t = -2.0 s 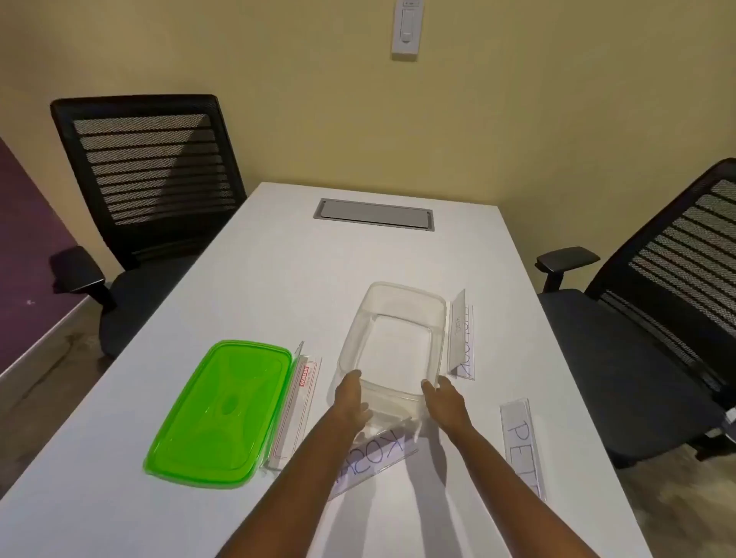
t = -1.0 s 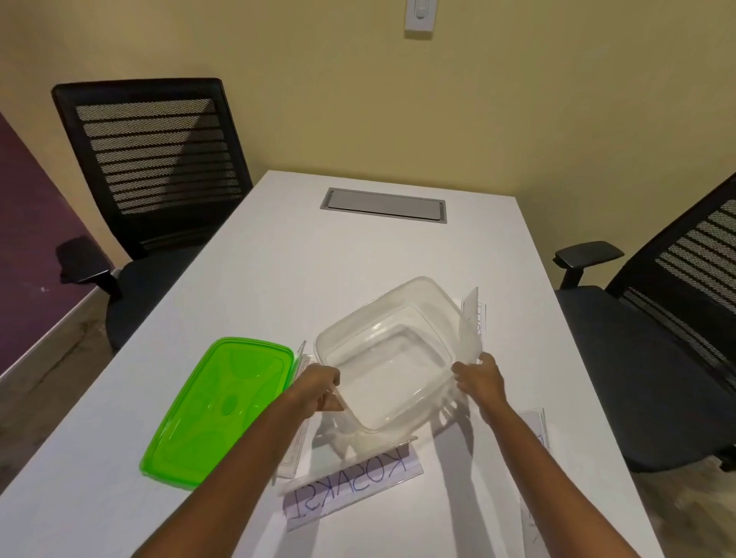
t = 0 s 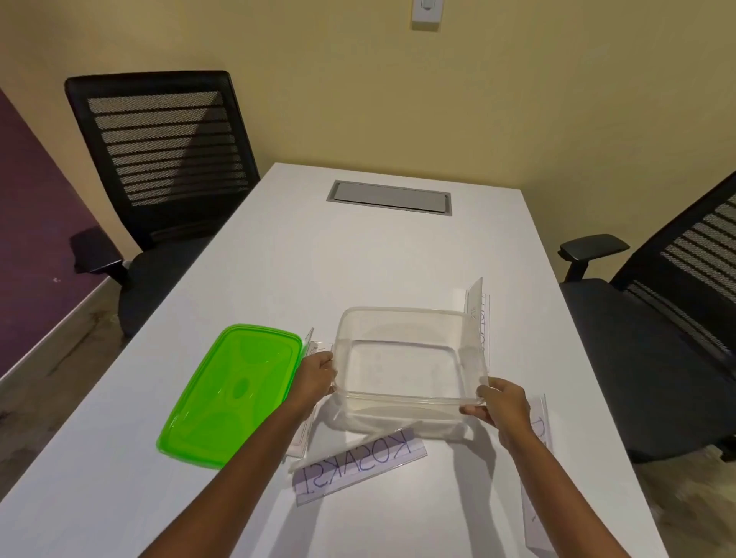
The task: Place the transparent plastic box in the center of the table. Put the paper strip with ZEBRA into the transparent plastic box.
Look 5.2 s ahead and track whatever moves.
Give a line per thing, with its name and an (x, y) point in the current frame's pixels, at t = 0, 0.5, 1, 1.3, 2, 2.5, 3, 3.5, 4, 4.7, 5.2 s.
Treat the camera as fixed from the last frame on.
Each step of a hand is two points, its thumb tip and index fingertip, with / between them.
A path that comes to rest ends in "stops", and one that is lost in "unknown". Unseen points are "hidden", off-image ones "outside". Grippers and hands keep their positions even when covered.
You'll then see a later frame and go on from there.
transparent plastic box: (409, 366) (410, 376) (412, 385) stops
ZEBRA paper strip: (358, 463) (358, 463) (358, 463) (358, 463) (352, 484) (359, 468) (359, 428) (395, 426) (418, 420) (415, 367) (411, 371)
left hand: (327, 374)/(337, 368) (329, 380)/(340, 378) (326, 394)/(326, 381) (299, 439)/(305, 423) (293, 480)/(306, 471) (286, 440)/(297, 444) (271, 411)/(284, 385) (312, 401)/(320, 398) (344, 400)/(342, 383) (370, 354)/(363, 339) (376, 363)/(375, 350)
right hand: (481, 394)/(479, 383) (482, 405)/(479, 399) (490, 408)/(474, 431) (460, 461)/(445, 469) (411, 458)/(402, 463) (416, 497)/(412, 484) (418, 467)/(412, 440) (462, 453)/(472, 412) (499, 442)/(497, 406) (472, 379)/(474, 367) (449, 376)/(465, 366)

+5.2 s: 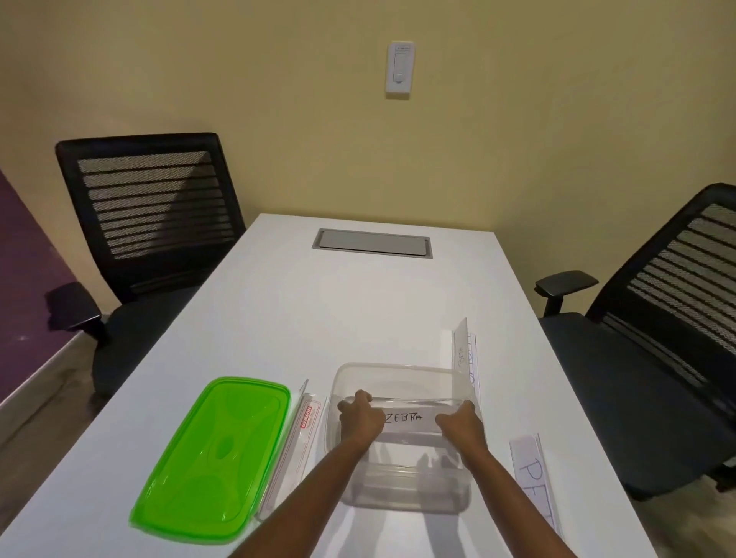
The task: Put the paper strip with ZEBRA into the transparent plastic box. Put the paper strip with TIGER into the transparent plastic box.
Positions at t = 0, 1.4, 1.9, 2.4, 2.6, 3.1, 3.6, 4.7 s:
TIGER paper strip: (292, 450) (292, 450) (271, 451) (298, 400) (308, 400) (342, 407) (386, 398) (401, 449)
left hand: (369, 411)/(367, 398) (261, 485)/(263, 466) (255, 483)/(267, 470) (293, 471)/(304, 440) (307, 469)/(317, 449) (275, 363)/(289, 365) (321, 376)/(330, 379) (365, 432)/(352, 424)
right hand: (443, 421)/(458, 409) (337, 463)/(334, 431) (321, 461)/(318, 435) (276, 436)/(286, 426) (293, 441)/(295, 430) (369, 456)/(375, 414) (438, 403)/(448, 380) (453, 445)/(447, 427)

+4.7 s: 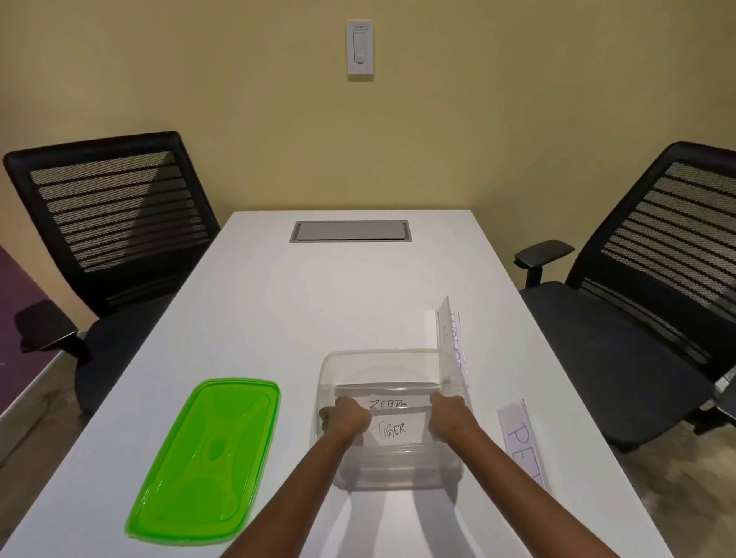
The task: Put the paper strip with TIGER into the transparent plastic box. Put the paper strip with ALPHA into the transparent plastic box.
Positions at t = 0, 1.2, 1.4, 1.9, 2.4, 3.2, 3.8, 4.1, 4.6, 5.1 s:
ALPHA paper strip: (526, 454) (526, 454) (526, 454) (530, 481) (529, 490) (567, 474) (529, 433) (465, 376) (397, 378) (389, 395)
left hand: (356, 417)/(342, 411) (389, 405)/(398, 393) (436, 440)/(452, 422) outside/(529, 516) outside/(550, 556) (510, 496)/(517, 470) (448, 403)/(456, 398) (383, 338)/(390, 340) (338, 342)/(343, 366) (355, 362)/(338, 377)
right hand: (441, 419)/(435, 403) (490, 407)/(478, 399) (537, 444)/(529, 435) (550, 525)/(554, 509) (530, 536)/(542, 518) (621, 462)/(621, 450) (607, 437)/(605, 439) (542, 385)/(543, 369) (462, 371)/(461, 348) (431, 399)/(434, 375)

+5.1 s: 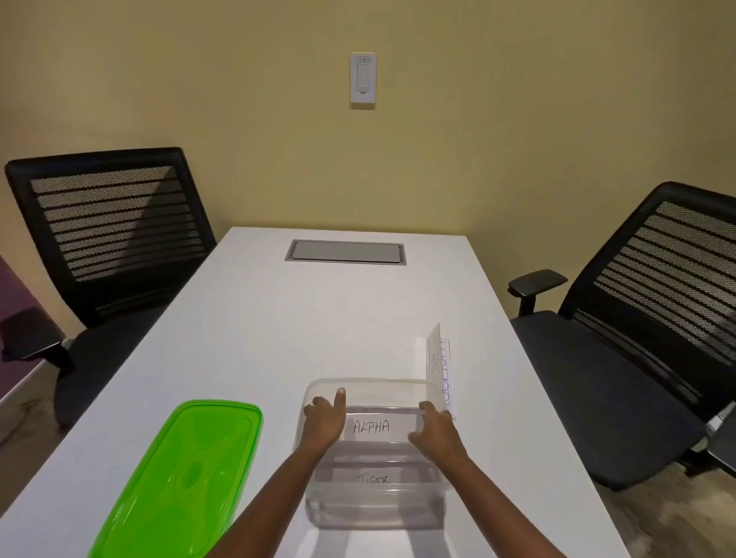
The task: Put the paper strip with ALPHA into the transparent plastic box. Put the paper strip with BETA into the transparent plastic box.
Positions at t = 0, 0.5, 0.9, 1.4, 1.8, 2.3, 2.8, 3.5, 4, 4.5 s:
BETA paper strip: (439, 372) (439, 372) (439, 372) (438, 365) (438, 358) (451, 322) (405, 346) (413, 384) (384, 414) (374, 450)
left hand: (339, 391)/(322, 405) (331, 410)/(325, 415) (364, 387)/(362, 371) (410, 380)/(399, 358) (406, 379)/(399, 362) (417, 363)/(406, 343) (410, 372)/(404, 371) (364, 387)/(380, 386) (318, 407)/(316, 416) (314, 420)/(310, 420)
right hand: (415, 433)/(420, 407) (415, 439)/(418, 413) (426, 401)/(417, 394) (448, 386)/(444, 398) (450, 390)/(455, 394) (460, 353)/(451, 364) (418, 380)/(402, 390) (463, 364)/(461, 362) (434, 415)/(443, 392) (428, 440)/(441, 423)

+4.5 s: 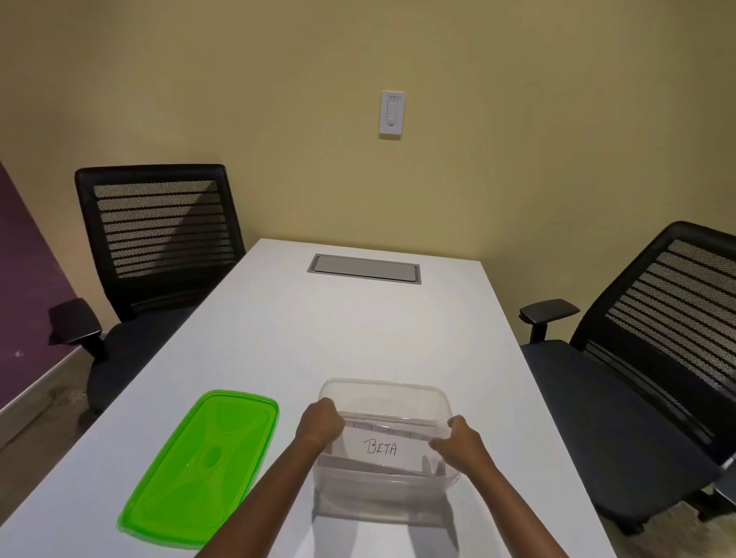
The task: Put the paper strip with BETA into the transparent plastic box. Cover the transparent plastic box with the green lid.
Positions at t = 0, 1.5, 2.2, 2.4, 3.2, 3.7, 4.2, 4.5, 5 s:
green plastic lid: (205, 465) (205, 465) (205, 465) (205, 465) (264, 369) (328, 371) (385, 385) (405, 386) (384, 416)
BETA paper strip: (382, 448) (380, 467) (380, 467) (380, 467) (380, 467) (380, 467) hidden hidden hidden
left hand: (329, 413)/(324, 413) (338, 431)/(323, 392) (249, 503)/(227, 466) (236, 503)/(234, 471) (225, 404)/(224, 393) (267, 358)/(269, 343) (295, 346)/(296, 332) (321, 406)/(328, 401) (313, 439)/(318, 450)
right hand: (432, 440)/(446, 428) (419, 448)/(410, 441) (256, 487)/(257, 457) (244, 505)/(254, 481) (264, 428)/(269, 412) (388, 369)/(416, 347) (467, 401)/(460, 400) (478, 412)/(473, 409) (454, 430)/(449, 436)

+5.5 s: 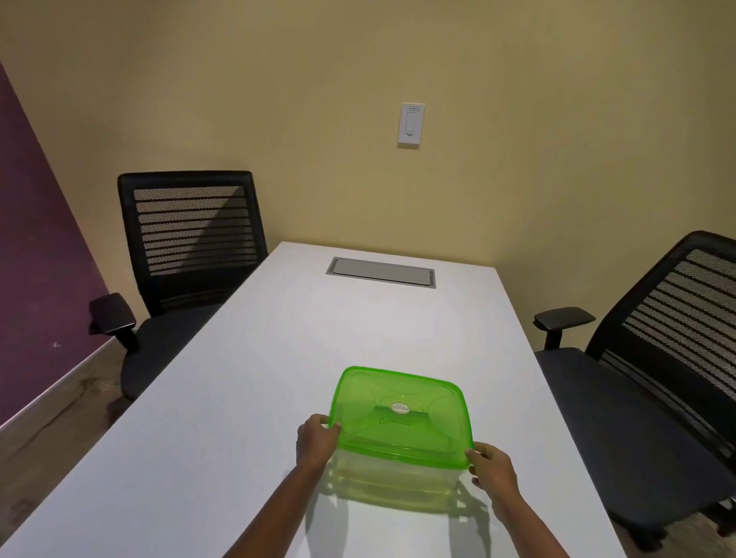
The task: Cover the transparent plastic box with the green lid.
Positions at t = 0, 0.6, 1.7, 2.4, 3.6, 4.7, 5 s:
left hand: (337, 426)/(326, 422) (336, 439)/(327, 435) (344, 405)/(342, 408) (352, 370)/(351, 378) (351, 376)/(347, 387) (328, 429)/(327, 442) (328, 419)/(308, 404)
right hand: (468, 456)/(465, 453) (460, 463)/(460, 473) (460, 424)/(458, 427) (450, 380)/(450, 388) (351, 371)/(357, 382) (457, 451)/(459, 453) (448, 440)/(465, 427)

